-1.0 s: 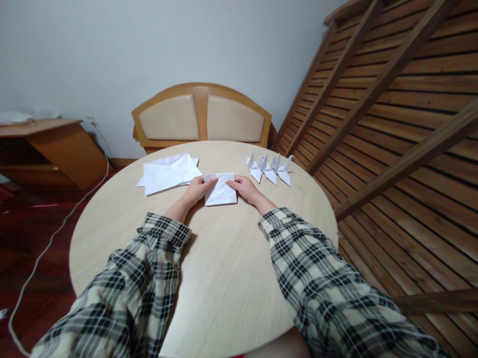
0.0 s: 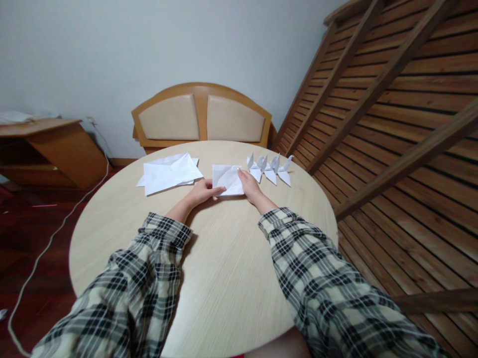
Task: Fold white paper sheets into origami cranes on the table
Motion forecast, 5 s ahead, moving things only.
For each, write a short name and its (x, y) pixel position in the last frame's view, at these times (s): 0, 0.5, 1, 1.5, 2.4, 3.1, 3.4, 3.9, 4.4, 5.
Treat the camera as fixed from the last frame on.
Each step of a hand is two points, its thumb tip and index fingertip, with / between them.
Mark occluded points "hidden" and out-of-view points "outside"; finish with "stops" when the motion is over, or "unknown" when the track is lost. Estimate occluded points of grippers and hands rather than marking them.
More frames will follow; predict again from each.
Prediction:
partly folded white origami paper: (228, 180) (219, 172) (218, 171) (214, 170) (218, 172) (219, 175) stops
left hand: (224, 189)/(219, 194) (218, 180)/(215, 186) (216, 178)/(214, 182) (213, 176)/(212, 179) (214, 178)/(212, 181) (211, 173)/(211, 181) (211, 171)/(212, 181) (220, 178)/(218, 185) (222, 183)/(220, 183) (219, 182)/(217, 185)
right hand: (236, 168)/(233, 176) (227, 174)/(230, 183) (226, 177)/(230, 186) (229, 176)/(229, 181) (232, 182)/(227, 177) (227, 179)/(228, 180) (228, 178)/(230, 181) (230, 177)/(234, 180) stops

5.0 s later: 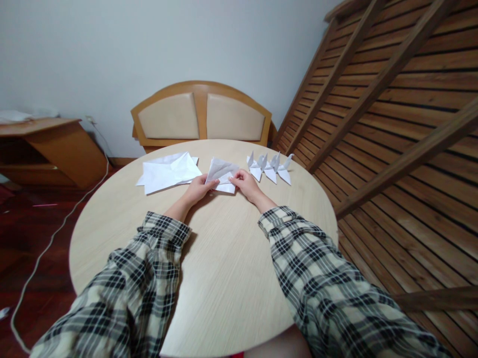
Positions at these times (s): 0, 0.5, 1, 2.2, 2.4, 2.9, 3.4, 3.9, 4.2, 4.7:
left hand: (219, 181)/(217, 184) (218, 182)/(217, 184) (219, 180)/(217, 181) (221, 187)/(218, 192) (221, 186)/(219, 190) (223, 189)/(221, 191) (222, 188)/(216, 196) (224, 191)/(214, 196) (223, 187)/(217, 194) (209, 169)/(215, 174)
right hand: (229, 179)/(235, 180) (231, 177)/(238, 174) (225, 179)/(227, 181) (236, 170)/(238, 175) (235, 170)/(237, 173) (225, 179)/(224, 177) (227, 177)/(226, 179) (235, 169)/(235, 176) (229, 174)/(228, 178) (233, 170)/(232, 171)

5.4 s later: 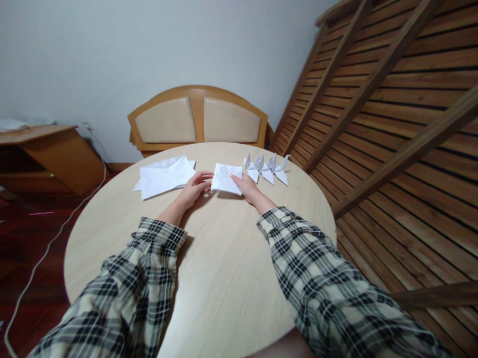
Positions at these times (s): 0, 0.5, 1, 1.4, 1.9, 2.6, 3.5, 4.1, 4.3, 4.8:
partly folded white origami paper: (227, 179) (227, 179) (226, 180) (226, 181) (223, 184) (219, 186) (216, 180) (223, 167) stops
left hand: (213, 183)/(214, 176) (213, 186)/(217, 179) (213, 187)/(217, 182) (216, 190)/(219, 185) (216, 183)/(214, 185) (213, 179)/(210, 182) (207, 174)/(204, 174) (218, 182)/(212, 185) (219, 185)/(214, 190) (216, 185)/(214, 189)
right hand: (229, 175)/(227, 175) (229, 176)/(227, 176) (229, 176)/(227, 175) (229, 177)/(226, 176) (225, 181)/(222, 179) (220, 188)/(218, 187) (216, 196)/(214, 194) (219, 183)/(217, 181) (219, 184)/(217, 182) (220, 182)/(221, 186)

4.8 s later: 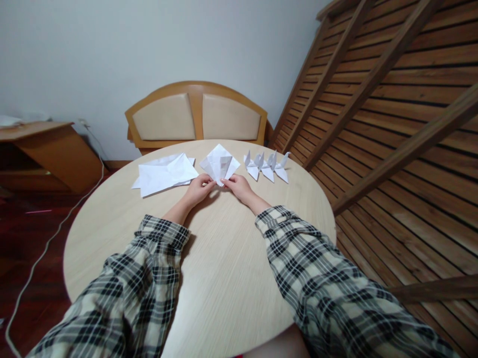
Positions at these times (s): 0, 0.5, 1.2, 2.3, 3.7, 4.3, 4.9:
partly folded white origami paper: (220, 164) (221, 162) (219, 165) (222, 165) (227, 160) (230, 158) (227, 165)
left hand: (216, 183)/(214, 187) (216, 184)/(218, 185) (219, 183)/(214, 186) (218, 179)/(215, 182) (221, 167)/(220, 178) (221, 170)/(224, 180) (222, 175)/(224, 191)
right hand: (220, 180)/(221, 184) (220, 179)/(223, 185) (218, 182)/(218, 184) (218, 182)/(220, 185) (219, 171)/(223, 176) (221, 169)/(225, 176) (226, 174)/(227, 176)

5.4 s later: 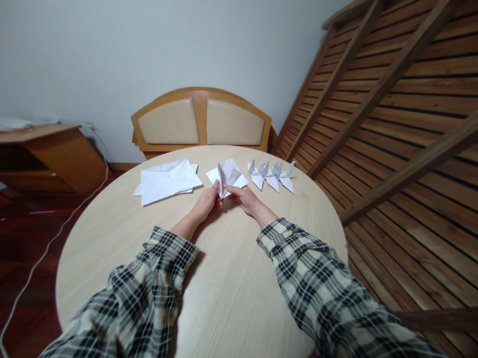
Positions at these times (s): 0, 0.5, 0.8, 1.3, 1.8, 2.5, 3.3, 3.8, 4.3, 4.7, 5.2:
partly folded white origami paper: (226, 178) (225, 180) (225, 180) (226, 182) (227, 183) (225, 185) (223, 188) stops
left hand: (219, 178)/(222, 201) (222, 181)/(220, 203) (224, 183)/(220, 202) (224, 185)/(221, 202) (226, 189)/(222, 205) (225, 184)/(222, 197) (221, 184)/(222, 187) (219, 183)/(219, 186) (216, 181)/(216, 185) stops

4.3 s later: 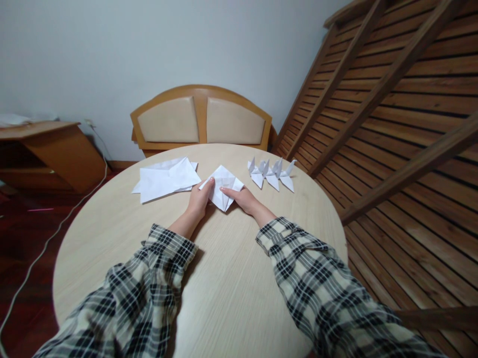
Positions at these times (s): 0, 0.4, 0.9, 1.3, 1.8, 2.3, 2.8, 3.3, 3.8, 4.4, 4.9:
left hand: (216, 179)/(215, 184) (216, 180)/(216, 183) (213, 179)/(214, 182) (221, 181)/(221, 187) (226, 187)/(224, 198) (229, 192)/(225, 203) (228, 191)/(225, 202) (229, 192)/(225, 203) (229, 192)/(225, 203) (227, 191)/(224, 199) (224, 190)/(222, 191)
right hand: (219, 190)/(218, 183) (219, 191)/(218, 184) (218, 191)/(218, 184) (223, 184)/(222, 179) (226, 181)/(225, 179) (226, 181)/(226, 178) (230, 178)/(228, 177) (235, 173)/(232, 177) (236, 173)/(234, 178) (238, 176)/(238, 172) (235, 182)/(234, 172)

